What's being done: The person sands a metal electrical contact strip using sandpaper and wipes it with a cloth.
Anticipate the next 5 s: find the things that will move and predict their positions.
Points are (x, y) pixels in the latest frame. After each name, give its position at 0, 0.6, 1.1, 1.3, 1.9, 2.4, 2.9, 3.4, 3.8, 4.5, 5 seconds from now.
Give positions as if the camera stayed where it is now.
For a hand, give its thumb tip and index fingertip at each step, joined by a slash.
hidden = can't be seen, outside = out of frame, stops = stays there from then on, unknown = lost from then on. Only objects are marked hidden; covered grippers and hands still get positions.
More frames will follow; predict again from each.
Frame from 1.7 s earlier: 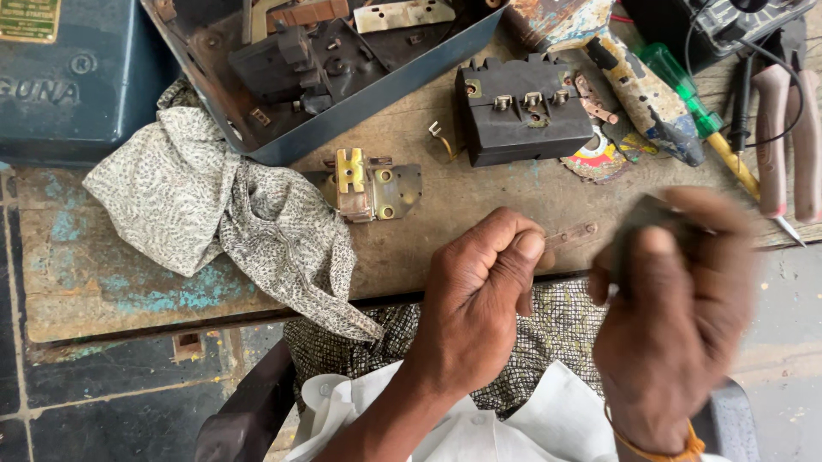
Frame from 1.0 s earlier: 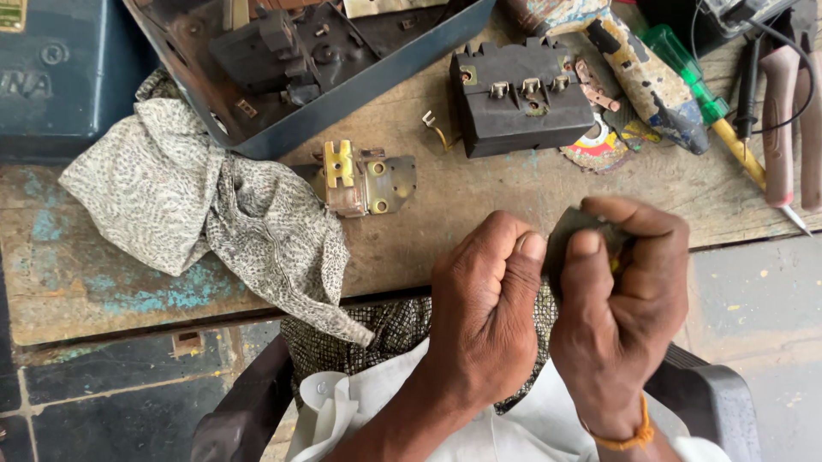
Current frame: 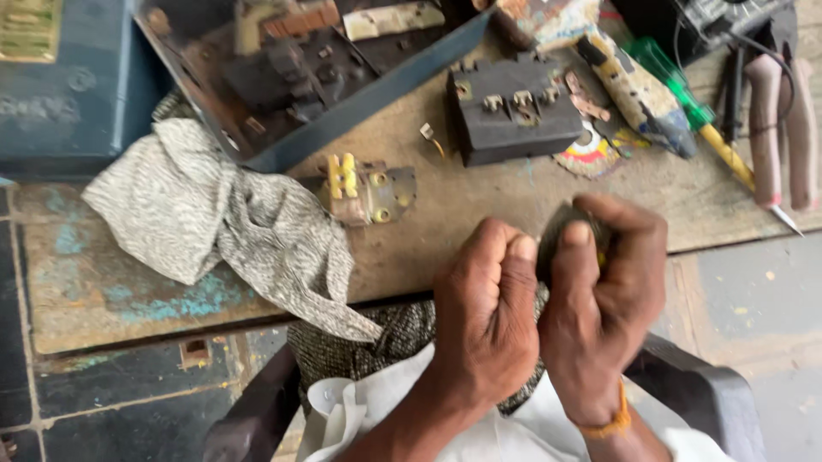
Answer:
copper contact strip: hidden (565, 228) (562, 249) (554, 254) hidden hidden hidden (563, 236) hidden hidden hidden
dark sandpaper piece: (560, 239) (558, 264) (600, 252) (583, 268) (571, 256) (572, 252) (577, 240) (643, 260) (559, 268) (561, 254) (561, 254)
left hand: (528, 241)/(524, 269) (535, 237)/(536, 264) (539, 244)/(542, 276) (539, 244)/(549, 278) (544, 243)/(538, 266) (538, 245)/(536, 266) (540, 248)/(537, 266) (536, 237)/(533, 261) (541, 239)/(537, 257) (543, 239)/(540, 261) (550, 243)/(543, 261)
right hand: (579, 240)/(583, 221) (562, 269)/(575, 246) (615, 230)/(602, 188) (584, 232)/(567, 220) (581, 232)/(570, 223) (581, 227)/(601, 220) (601, 219)/(621, 218) (681, 239)/(694, 240) (570, 240)/(588, 238) (581, 227)/(601, 232) (584, 229)/(601, 230)

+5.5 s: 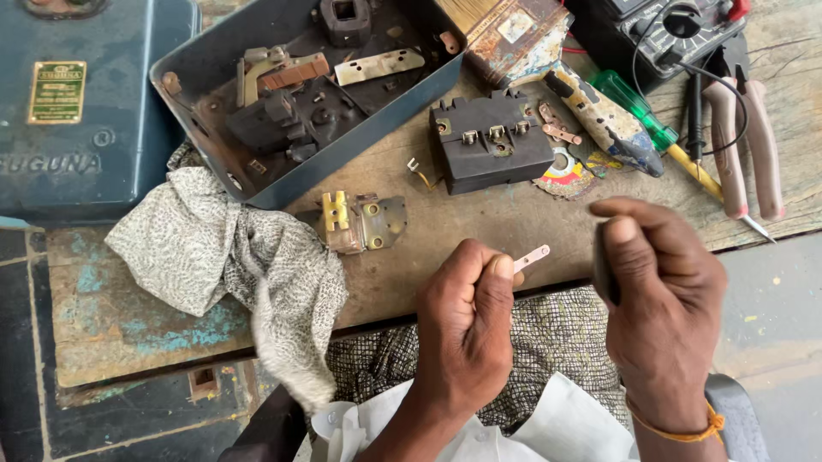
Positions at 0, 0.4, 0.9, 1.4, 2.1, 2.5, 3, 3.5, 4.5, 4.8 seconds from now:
copper contact strip: (529, 258) (525, 264) (524, 265) hidden hidden (533, 268) (541, 261) (550, 266) (424, 337) (388, 357)
dark sandpaper piece: (604, 263) (570, 286) (549, 288) (558, 272) (563, 273) (573, 227) (573, 233) stops
grey patterned cloth: (234, 254) (234, 254) (234, 254) (234, 254) (234, 254) (234, 254) (234, 254) (234, 254) (266, 352) (294, 328)
left hand: (504, 260)/(510, 287) (503, 265)/(504, 292) (508, 263)/(519, 282) (515, 265)/(513, 279) (516, 270)/(515, 286) (513, 270)/(508, 291) (521, 269)/(522, 262) (540, 265)/(542, 249) (340, 417)/(333, 384) (316, 344)/(317, 327)
right hand: (619, 221)/(598, 204) (564, 244)/(548, 240) (546, 248)/(534, 249) (539, 251)/(541, 248) (542, 252)/(543, 248) (587, 209)/(584, 208) (543, 251)/(530, 225) (554, 282)/(557, 255) (374, 352)/(371, 338) (381, 381)/(368, 371)

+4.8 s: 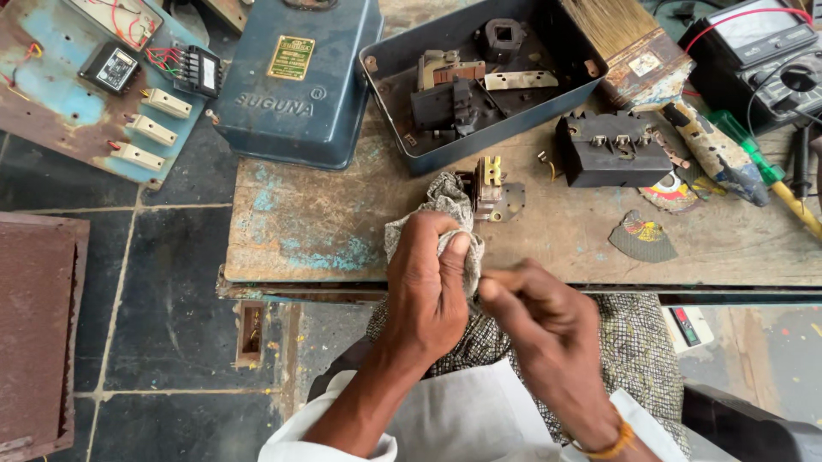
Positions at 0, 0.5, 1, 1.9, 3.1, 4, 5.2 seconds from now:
copper contact strip: (496, 275) (578, 263) (623, 290) (582, 361) hidden (631, 401) hidden
grey patterned cloth: (443, 225) (484, 243) (622, 338) (702, 428) (605, 410) (682, 409) (656, 453)
left hand: (460, 234)/(459, 228) (506, 228)/(493, 222) (631, 302)/(628, 293) (561, 385)/(568, 385) (602, 404)/(587, 412) (619, 436)/(605, 448) (631, 440)/(612, 449)
right hand: (488, 291)/(477, 286) (609, 267)/(589, 278) (639, 272)/(619, 277) (720, 413)/(727, 352) (618, 375)/(601, 345) (762, 379)/(735, 347) (653, 401)/(633, 391)

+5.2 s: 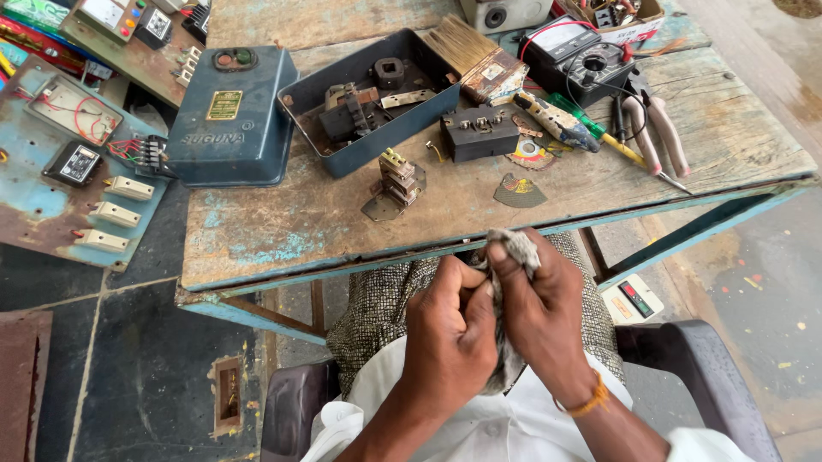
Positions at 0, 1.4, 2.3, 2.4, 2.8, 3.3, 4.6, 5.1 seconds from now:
copper contact strip: hidden (488, 247) (484, 254) (485, 261) hidden hidden hidden (489, 268)
grey patterned cloth: (509, 289) (525, 308) (532, 298) (506, 306) (494, 314) (519, 277) (507, 310) (507, 319)
left hand: (490, 282)/(481, 293) (491, 270)/(496, 281) (464, 262)/(469, 289) (473, 260)/(472, 285) (473, 272)/(471, 280) (504, 305)/(502, 308) (487, 286)/(482, 286) (477, 276)/(479, 292)
right hand: (491, 247)/(488, 255) (553, 253)/(535, 259) (575, 237)/(538, 241) (540, 256)/(511, 240) (495, 226)/(477, 237) (531, 204)/(519, 209) (495, 258)/(487, 265) (526, 264)/(500, 243)

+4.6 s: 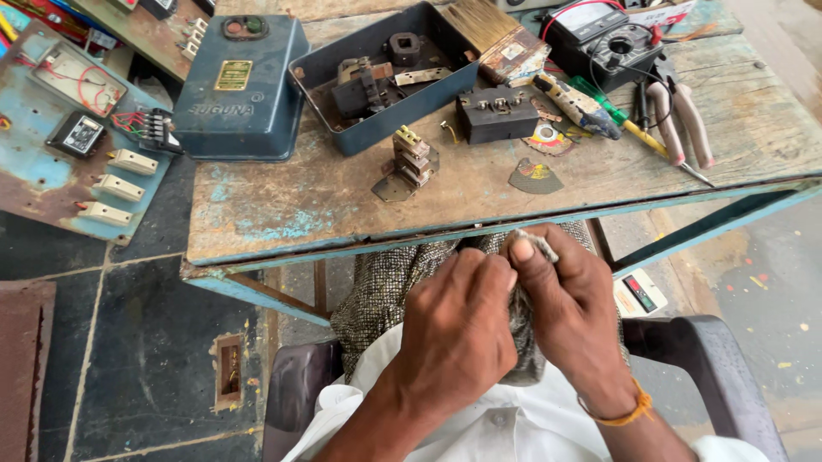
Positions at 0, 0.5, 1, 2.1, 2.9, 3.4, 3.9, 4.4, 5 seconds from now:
copper contact strip: hidden (509, 257) (508, 255) (518, 265) (488, 246) (502, 247) hidden hidden (503, 247)
grey patterned cloth: (524, 302) (527, 310) (534, 306) (524, 297) (500, 322) (533, 297) (523, 304) (524, 307) (529, 299)
left hand: (507, 275)/(502, 275) (497, 265)/(497, 281) (492, 265)/(487, 275) (497, 277)/(493, 290) (490, 251)/(487, 250) (495, 260)/(499, 260) (506, 273)/(506, 279) (503, 269)/(505, 274) (491, 264)/(494, 257)
right hand: (515, 247)/(505, 255) (551, 254)/(523, 232) (564, 225)/(536, 219) (535, 205)/(516, 223) (513, 253)/(503, 269) (552, 249)/(534, 224) (511, 252)/(503, 237) (523, 243)/(510, 225) (541, 237)/(525, 225)

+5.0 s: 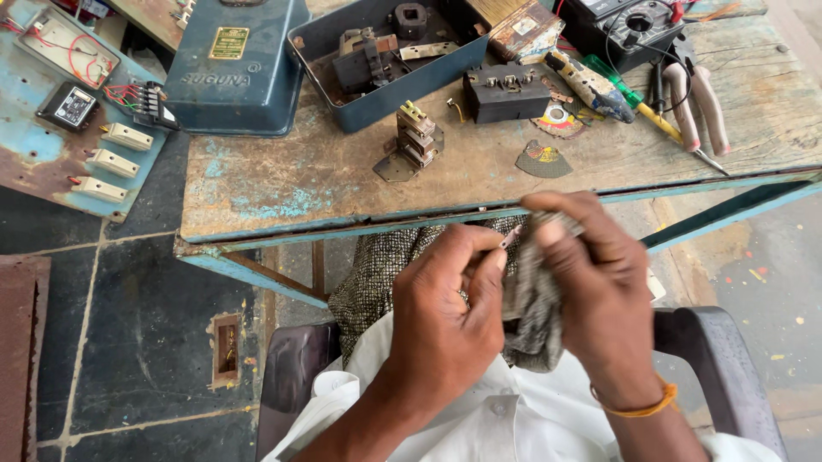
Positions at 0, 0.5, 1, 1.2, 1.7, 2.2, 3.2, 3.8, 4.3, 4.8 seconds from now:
copper contact strip: (510, 237) (510, 244) (508, 245) (507, 246) (505, 248) (542, 205) (589, 150) stops
grey patterned cloth: (534, 293) (522, 300) (519, 302) (519, 289) (516, 286) (502, 270) (639, 238) (641, 239) (632, 224) (652, 213)
copper contact strip: (560, 98) (560, 98) (560, 98) (560, 98) (560, 98) (560, 98) hidden hidden hidden (610, 106)
left hand: (496, 255)/(499, 248) (499, 257)/(505, 260) (496, 273)/(497, 271) (493, 274)/(497, 261) (496, 268)/(493, 258) (490, 252)/(485, 271) (559, 72)/(569, 88) (553, 87)/(560, 93) (556, 86)/(563, 90) (605, 118)/(612, 121)
right hand: (549, 227)/(532, 214) (533, 226)/(532, 214) (501, 230)/(512, 232) (542, 199)/(544, 210) (541, 192)/(531, 210) (513, 204)/(524, 211) (720, 150)/(700, 164) (716, 150)/(690, 163) (687, 174)/(678, 158) (700, 161)/(703, 141)

